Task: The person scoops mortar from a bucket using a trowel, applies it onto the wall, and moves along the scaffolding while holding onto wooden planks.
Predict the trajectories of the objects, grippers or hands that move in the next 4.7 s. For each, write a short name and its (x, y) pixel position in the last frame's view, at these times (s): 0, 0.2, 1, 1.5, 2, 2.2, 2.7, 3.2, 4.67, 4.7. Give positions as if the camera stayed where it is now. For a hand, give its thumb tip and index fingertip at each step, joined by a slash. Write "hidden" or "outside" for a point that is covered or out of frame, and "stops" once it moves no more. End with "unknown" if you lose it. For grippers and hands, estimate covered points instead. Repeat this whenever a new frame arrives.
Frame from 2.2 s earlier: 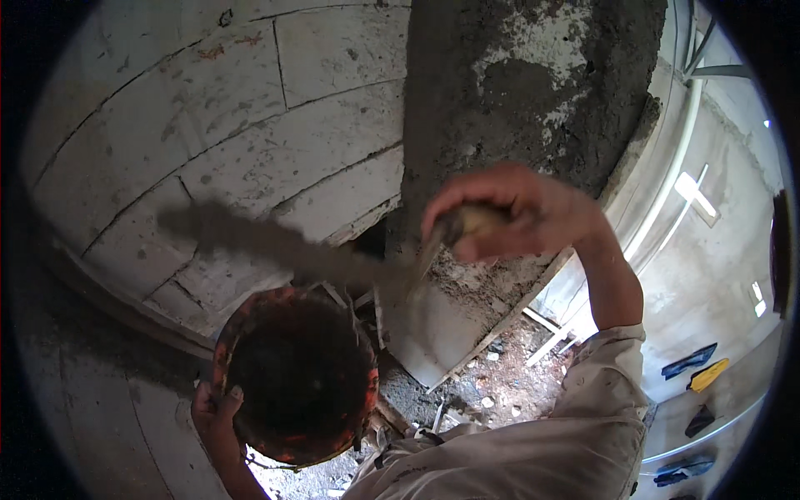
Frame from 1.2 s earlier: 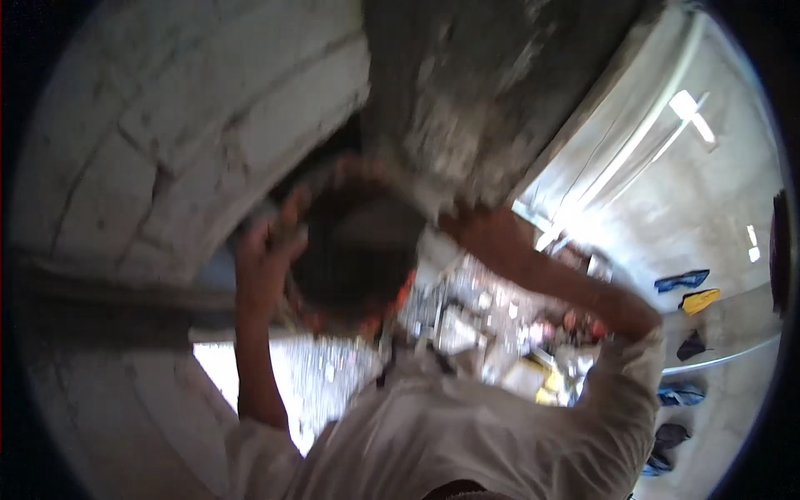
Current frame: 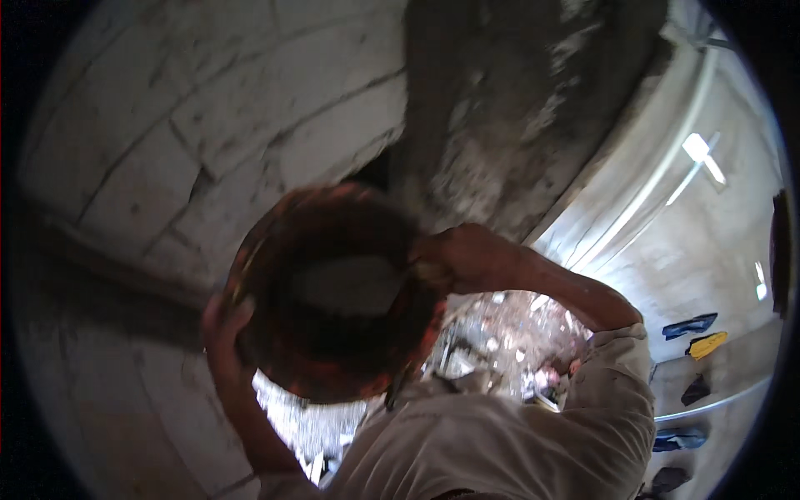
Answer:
orange mortar-stained bucket: (335, 294) (303, 301) (361, 283) (368, 237) (399, 228) (388, 224) (364, 194) (386, 197) (431, 211) (433, 209)
wooden-handled trowel: (375, 282) (334, 238) (706, 177) (513, 249) (421, 225) (413, 254) (394, 206) (422, 210) (448, 237) (451, 233)
left hand: (245, 299)/(248, 269) (202, 322)/(196, 308) (314, 272)/(310, 269) (313, 225)/(299, 235) (348, 217)/(331, 222) (343, 207)/(326, 216) (316, 173)/(300, 174) (356, 168)/(338, 168) (390, 178)/(388, 174) (391, 175)/(391, 170)
right hand: (431, 277)/(415, 250) (449, 220)/(414, 177) (701, 238)/(697, 229) (531, 301)/(520, 278) (448, 258)/(432, 233) (447, 287)/(431, 263) (407, 258)/(403, 222) (432, 252)/(430, 223) (466, 259)/(444, 255) (471, 256)/(449, 249)

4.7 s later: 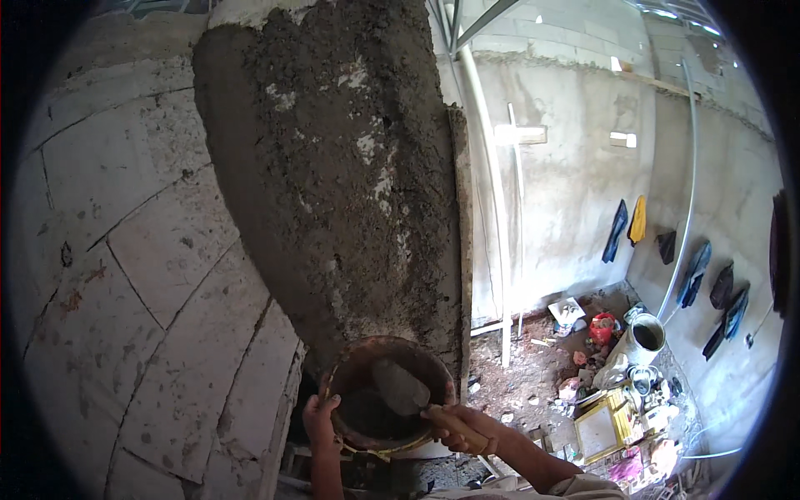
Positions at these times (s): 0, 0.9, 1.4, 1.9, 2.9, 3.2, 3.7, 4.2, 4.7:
orange mortar-stained bucket: (388, 395) (356, 414) (354, 433) (376, 407) (380, 413) (379, 409) (378, 406) (356, 428) (354, 420)
wooden-handled trowel: (419, 403) hidden (424, 394) (398, 412) (375, 445) (394, 420) (761, 269) (422, 356) (403, 412)
left hand: (337, 396)/(332, 390) (313, 408)/(301, 399) (319, 419)/(312, 422) (348, 399)/(335, 400) (365, 397)/(352, 393) (334, 389)/(333, 383) (332, 387)/(331, 379) (325, 412)/(318, 411) (337, 409)/(330, 408)

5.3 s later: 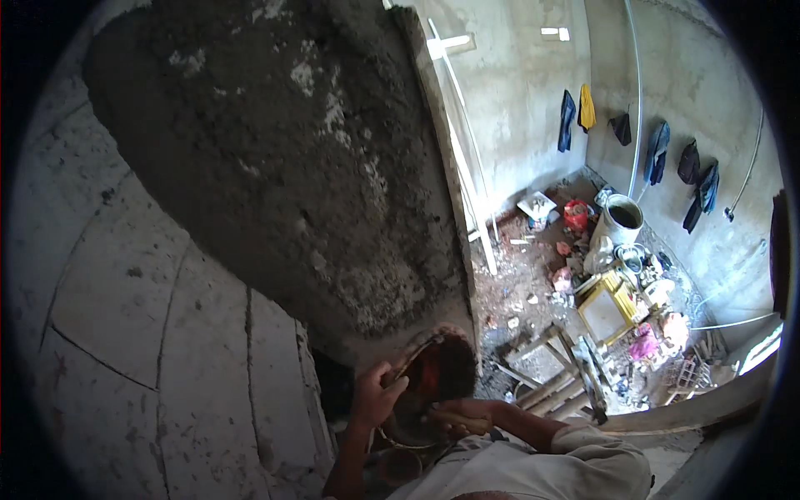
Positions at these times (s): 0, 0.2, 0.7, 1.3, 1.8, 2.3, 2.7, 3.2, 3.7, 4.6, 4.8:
orange mortar-stained bucket: (421, 385) (413, 355) (391, 372) (388, 376) (420, 347) (426, 356) (424, 357) (383, 352) (403, 381) (440, 384) (463, 361)
wooden-handled trowel: (422, 415) (422, 377) (683, 241) (451, 353) (441, 346) (444, 381) (420, 395) (487, 142) (340, 47) (633, 387) (726, 355)
left hand: (403, 376)/(390, 379) (364, 357)/(359, 355) (349, 368)/(343, 372) (363, 375)/(357, 373) (374, 353)/(363, 362) (407, 359)/(390, 361) (395, 351)/(387, 345) (335, 361)/(333, 357) (365, 384)/(360, 380) (425, 370)/(415, 370) (444, 345)/(435, 347)
right hand: (437, 404)/(425, 419) (452, 373)/(434, 390) (549, 213)/(574, 197) (477, 388)/(475, 370) (470, 366)/(461, 338) (457, 389)/(452, 393) (439, 381)/(423, 393) (499, 232)/(461, 199) (381, 138)/(389, 111) (606, 408)/(614, 408) (699, 368)/(709, 371)

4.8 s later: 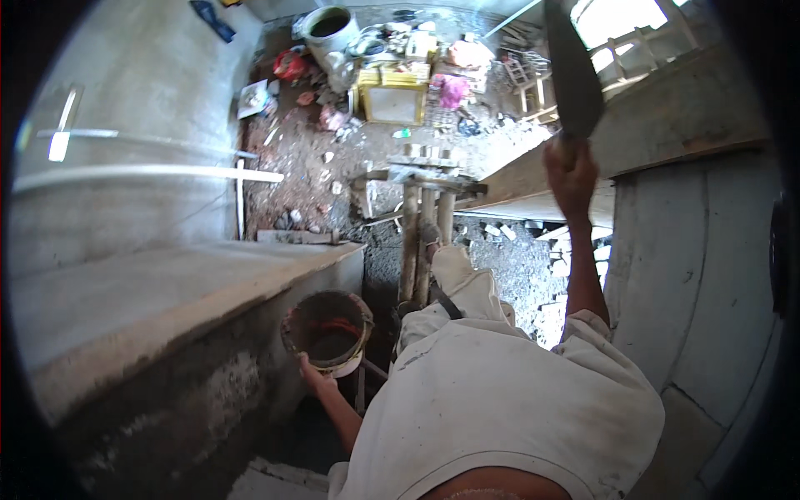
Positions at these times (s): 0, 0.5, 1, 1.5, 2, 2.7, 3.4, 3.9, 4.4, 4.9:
orange mortar-stained bucket: (328, 332) (443, 34) (480, 11) (445, 28) (518, 25) (471, 36) (466, 35) (529, 33) (545, 57) (555, 73)
wooden-handled trowel: (576, 106) (746, 138) (750, 172) hidden hidden hidden hidden hidden hidden hidden
left hand: (303, 351)/(304, 350) (285, 233)/(294, 231) (313, 167)/(318, 171) (306, 162)/(296, 158) (401, 106)/(402, 117) (345, 130)/(334, 140) (354, 139)/(344, 147) (435, 87)/(433, 97) (303, 152)/(291, 152) (564, 91)/(554, 93)
right hand: (545, 148)/(563, 139) (723, 115)/(750, 122) unknown

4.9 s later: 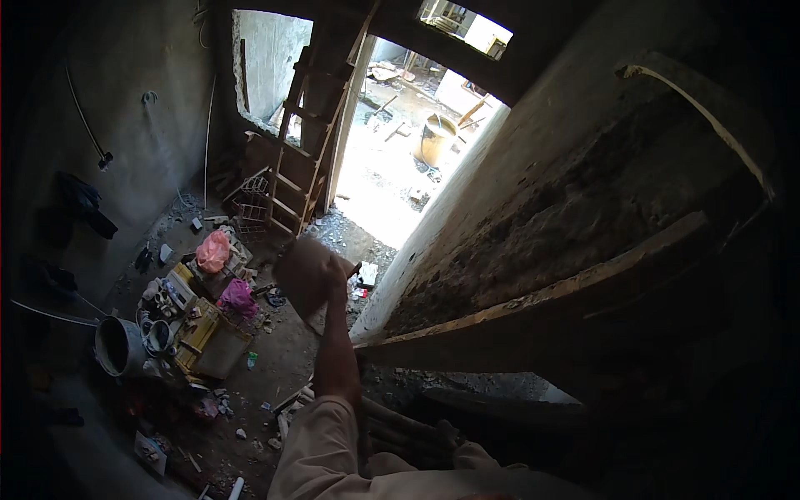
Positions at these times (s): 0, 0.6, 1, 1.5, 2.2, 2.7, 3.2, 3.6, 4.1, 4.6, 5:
orange mortar-stained bucket: (310, 278) (283, 162) (239, 275) (239, 275) (239, 275) (239, 275) (239, 275) (239, 275) (239, 275) hidden hidden
wooden-handled trowel: hidden hidden (617, 353) (638, 354) (431, 407) (487, 424) (467, 423) (454, 429) (452, 427) (451, 423) (462, 427)
left hand: (325, 261)/(317, 265) (322, 499)/outside (339, 465)/(336, 463) (370, 477)/(359, 471) (265, 411)/(268, 385) (325, 477)/(309, 473) (278, 398)/(279, 373) (343, 458)/(333, 450) (291, 376)/(249, 316) (592, 387)/(591, 333) (566, 339)/(577, 301)
right hand: (641, 363)/(669, 341) (650, 359)/(686, 332) (638, 342)/(657, 320) (637, 332)/(670, 313) (452, 432)/(451, 417) (475, 445)/(476, 436) (473, 450)/(474, 442) (456, 445)/(458, 438) (450, 442)/(451, 436) (454, 445)/(454, 439) (468, 458)/(468, 455)

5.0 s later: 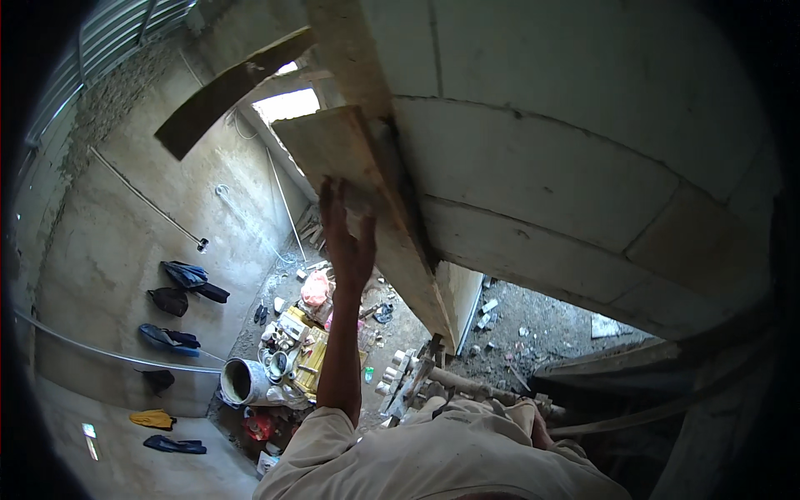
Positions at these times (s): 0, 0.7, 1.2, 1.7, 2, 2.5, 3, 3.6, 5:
wooden-handled trowel: (522, 384) (536, 386) (513, 381) (514, 416) (511, 402) (519, 404) (513, 403) (517, 371) (510, 368)
left hand: (367, 205)/(343, 178) (363, 203)/(345, 183) (377, 262)/(357, 236) (350, 405)/(348, 397) (370, 378)/(369, 370) (401, 348)/(398, 337) (405, 382)/(405, 375) (378, 366)/(372, 363) (416, 395)/(416, 392)
right hand: (529, 418)/(532, 416) (522, 404)/(527, 402) (500, 395)/(504, 393) (497, 427)/(506, 430) (506, 402)/(519, 401) (499, 405)/(510, 408) (499, 407)/(501, 411) (509, 383)/(514, 387) (516, 388)/(524, 390)

